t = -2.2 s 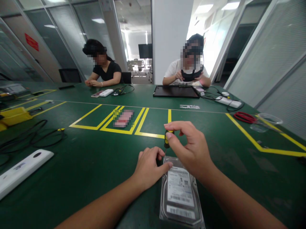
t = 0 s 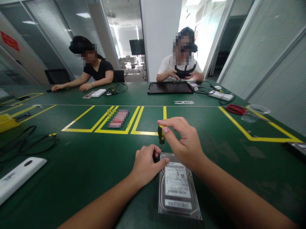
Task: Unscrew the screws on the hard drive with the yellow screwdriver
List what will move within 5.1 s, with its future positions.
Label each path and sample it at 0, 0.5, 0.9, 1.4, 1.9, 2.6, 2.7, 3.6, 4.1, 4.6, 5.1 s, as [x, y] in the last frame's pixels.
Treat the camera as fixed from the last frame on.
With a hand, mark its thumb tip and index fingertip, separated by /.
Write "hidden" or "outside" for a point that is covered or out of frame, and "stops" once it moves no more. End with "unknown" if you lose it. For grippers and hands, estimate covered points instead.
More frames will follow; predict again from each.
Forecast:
right hand: [166, 128]/[158, 125] [160, 133]/[160, 128] [163, 130]/[159, 127] [160, 132]/[161, 128] [159, 133]/[159, 128] [162, 132]/[159, 128] [163, 131]/[158, 127] [164, 131]/[157, 123] [159, 133]/[158, 126] [158, 133]/[158, 125] [162, 133]/[158, 126]

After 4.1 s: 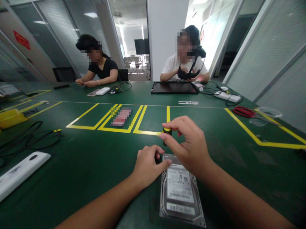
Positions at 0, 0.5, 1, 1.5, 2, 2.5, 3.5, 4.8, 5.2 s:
right hand: [163, 133]/[163, 126] [163, 134]/[162, 126] [167, 133]/[163, 127] [168, 133]/[163, 128] [168, 131]/[162, 125] [167, 132]/[163, 128] [167, 133]/[165, 129] [169, 131]/[167, 127] [164, 134]/[163, 128]

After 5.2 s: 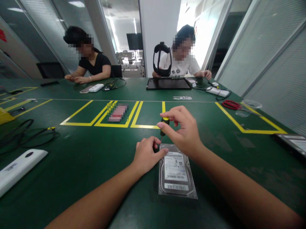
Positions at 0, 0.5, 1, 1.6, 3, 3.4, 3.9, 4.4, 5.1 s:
right hand: [161, 122]/[160, 117] [162, 123]/[161, 118] [166, 122]/[162, 117] [162, 122]/[162, 118] [160, 124]/[160, 117] [163, 122]/[159, 116] [167, 121]/[158, 114] [162, 123]/[153, 115] [161, 124]/[158, 118]

